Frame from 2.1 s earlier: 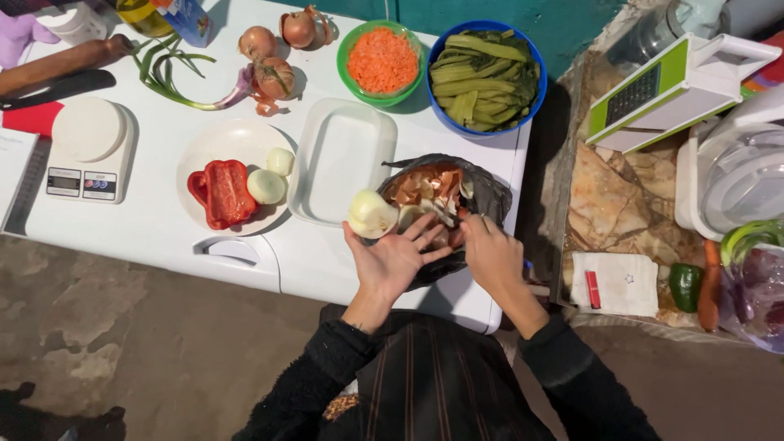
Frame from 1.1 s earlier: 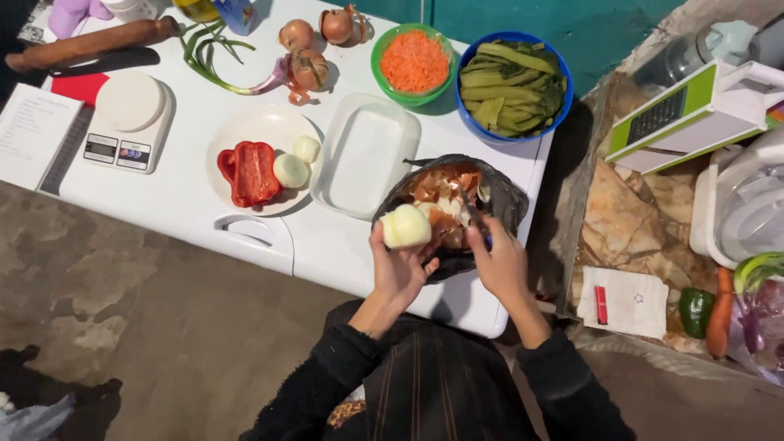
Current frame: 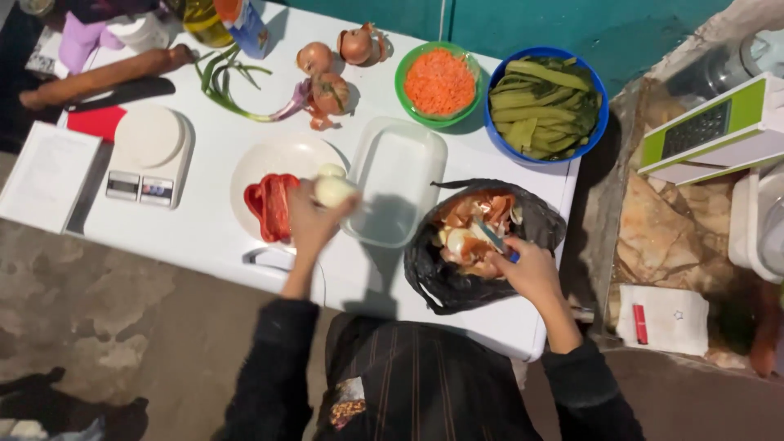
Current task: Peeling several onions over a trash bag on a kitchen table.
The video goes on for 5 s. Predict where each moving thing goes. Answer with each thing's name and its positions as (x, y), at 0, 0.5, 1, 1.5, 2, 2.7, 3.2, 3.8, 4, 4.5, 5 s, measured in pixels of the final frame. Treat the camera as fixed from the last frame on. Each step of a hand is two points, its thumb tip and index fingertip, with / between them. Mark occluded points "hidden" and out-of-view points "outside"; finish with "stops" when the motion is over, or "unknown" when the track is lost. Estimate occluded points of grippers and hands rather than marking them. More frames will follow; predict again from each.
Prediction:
peeled white onion: (333, 192) (304, 169) (325, 129) stops
blue-handled knife: (500, 245) (522, 238) (502, 246) (502, 252) (508, 280) (542, 238) (509, 238) (495, 220) (495, 220) (491, 225) (500, 218)
brown onion: (356, 45) (356, 45) (319, 65) (320, 65) (464, 205) (483, 231) (482, 229) (498, 225) (500, 229) (506, 223) (511, 223)
left hand: (355, 201)/(321, 183) (322, 183)/(305, 162) (317, 90)/(305, 68) (321, 101)/(308, 75) (465, 244)/(451, 201) (446, 227)/(463, 220) (446, 227)/(455, 219) (479, 253)/(467, 205) (484, 252)/(471, 204) (485, 240)/(474, 197) (495, 237)/(477, 196)
right hand: (488, 255)/(503, 246) (512, 254)/(520, 249) (494, 260)/(504, 252) (496, 266)/(501, 259) (493, 233)/(482, 225) (509, 234)/(513, 227) (483, 232)/(478, 213) (501, 235)/(495, 230) (465, 256)/(494, 230) (465, 250)/(499, 241) (472, 247)/(504, 230)

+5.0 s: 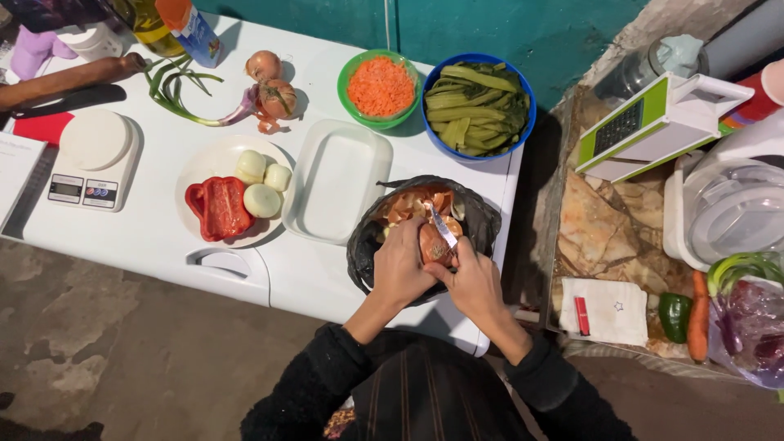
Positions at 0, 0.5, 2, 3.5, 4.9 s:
blue-handled knife: (448, 236) (451, 244) (444, 257) (451, 237) (455, 228)
left hand: (444, 256)/(422, 219) (440, 277)/(433, 212) (446, 280)/(430, 233) (444, 275)/(441, 241) (440, 271)/(421, 221)
right hand: (423, 268)/(455, 248) (442, 267)/(456, 258) (440, 261)/(465, 274) (456, 253)/(478, 267) (446, 242)/(444, 234)

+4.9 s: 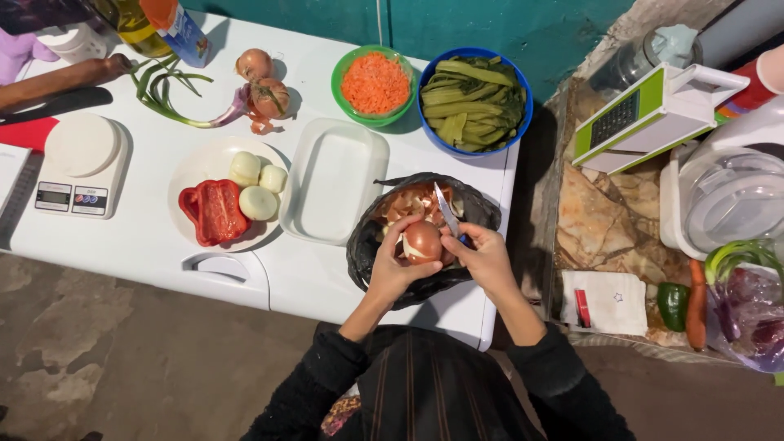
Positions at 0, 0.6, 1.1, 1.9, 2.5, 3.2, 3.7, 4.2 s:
blue-handled knife: (454, 224) (466, 219) (453, 226) (444, 241) (437, 233) (441, 253) (453, 262) (445, 259)
left hand: (441, 267)/(420, 217) (437, 261)/(411, 220) (442, 271)/(406, 216) (446, 289)/(426, 231) (439, 281)/(428, 223) (426, 282)/(443, 234) (432, 289)/(454, 226) (452, 255)/(426, 219)
right hand: (446, 238)/(444, 230) (446, 232)/(448, 229) (456, 240)/(449, 242) (417, 289)/(450, 230) (420, 275)/(452, 247) (422, 273)/(455, 258) (439, 273)/(467, 262) (426, 268)/(460, 263)

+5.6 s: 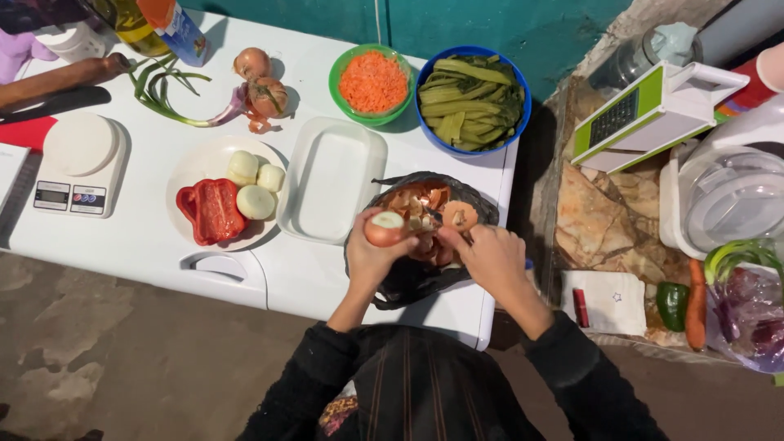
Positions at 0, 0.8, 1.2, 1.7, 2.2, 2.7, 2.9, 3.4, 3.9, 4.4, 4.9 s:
blue-handled knife: (456, 229) (446, 215) (451, 217) (457, 224) (444, 227) (449, 246) (446, 242) (438, 251) (435, 261) (439, 244) (463, 236)
brown onion: (386, 229) (412, 229) (424, 231) (437, 243) (417, 224) (419, 226) (422, 229) (413, 230) (408, 227) (425, 234) (418, 236)
left hand: (417, 244)/(385, 215) (433, 248)/(407, 209) (444, 252)/(407, 205) (451, 268)/(441, 218) (437, 244)/(410, 203) (438, 247)/(410, 200) (441, 250)/(417, 206) (430, 243)/(412, 212) (413, 228)/(407, 208) (413, 221)/(431, 226) (426, 245)/(410, 216)
right hand: (441, 235)/(473, 249) (446, 225)/(438, 229) (452, 232)/(445, 232) (456, 234)/(449, 232) (454, 247)/(458, 230) (454, 264)/(461, 261) (449, 261)/(459, 261) (443, 270)/(454, 269) (448, 287)/(453, 269) (438, 266)/(442, 261) (443, 250)/(452, 235)

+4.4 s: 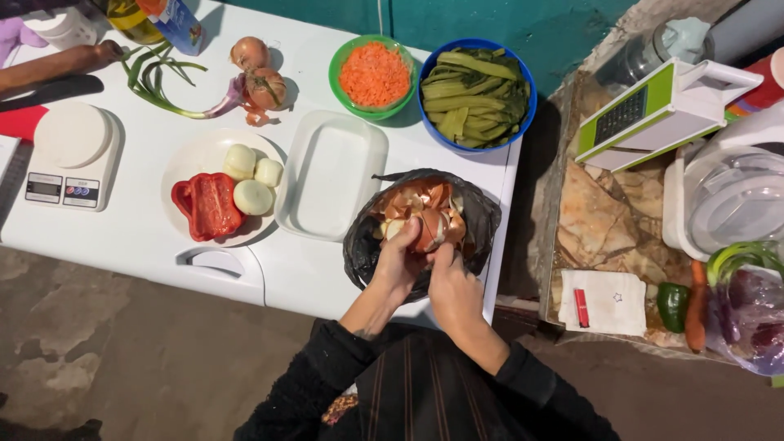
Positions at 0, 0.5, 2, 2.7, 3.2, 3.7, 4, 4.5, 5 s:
blue-handled knife: (439, 240) (463, 233) (437, 220) (440, 240) (430, 226) (426, 234) (453, 227) (469, 222) (484, 218)
brown onion: (425, 230) (418, 232) (425, 247) (414, 244) (416, 245) (418, 250) (418, 248) (410, 236) (404, 233)
left hand: (413, 217)/(431, 221) (426, 241)/(410, 211) (421, 236)/(429, 239) (409, 222)/(426, 234) (406, 221)/(426, 230) (407, 227)/(424, 234) (408, 222)/(428, 236) (394, 212)/(423, 230) (386, 208)/(415, 221)
right hand: (438, 262)/(443, 258) (444, 248)/(452, 232) (426, 273)/(448, 243) (412, 258)/(429, 236) (416, 273)/(429, 230) (416, 277)/(416, 235) (428, 247)/(431, 233) (431, 228)/(439, 221) (447, 211)/(449, 210)

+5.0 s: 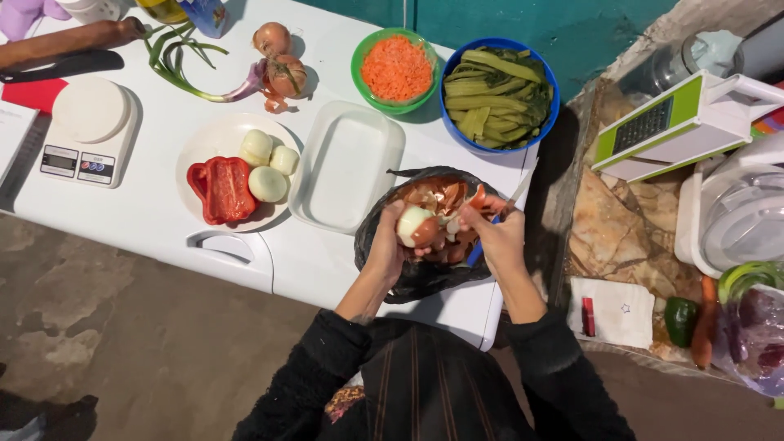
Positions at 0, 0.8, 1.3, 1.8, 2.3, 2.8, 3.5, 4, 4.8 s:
blue-handled knife: (500, 217) (458, 221) (437, 209) (444, 216) (436, 241) (445, 254) (434, 253) (437, 255) (458, 230)
brown onion: (418, 227) (414, 223) (423, 227) (428, 229) (429, 240) (431, 237) (431, 244) (429, 241) (416, 230)
left hand: (401, 201)/(429, 216) (393, 210)/(410, 206) (410, 204)/(431, 210) (413, 209)/(433, 217) (411, 217)/(434, 226) (420, 214)/(437, 224) (420, 223)/(436, 233) (420, 223)/(436, 230) (431, 219)/(421, 216)
right hand: (462, 207)/(464, 206) (427, 233)/(431, 195) (415, 256)/(430, 208) (417, 250)/(434, 214) (420, 251)/(429, 225) (418, 256)/(433, 231) (422, 254)/(434, 242) (420, 255)/(435, 242) (442, 230)/(447, 230)

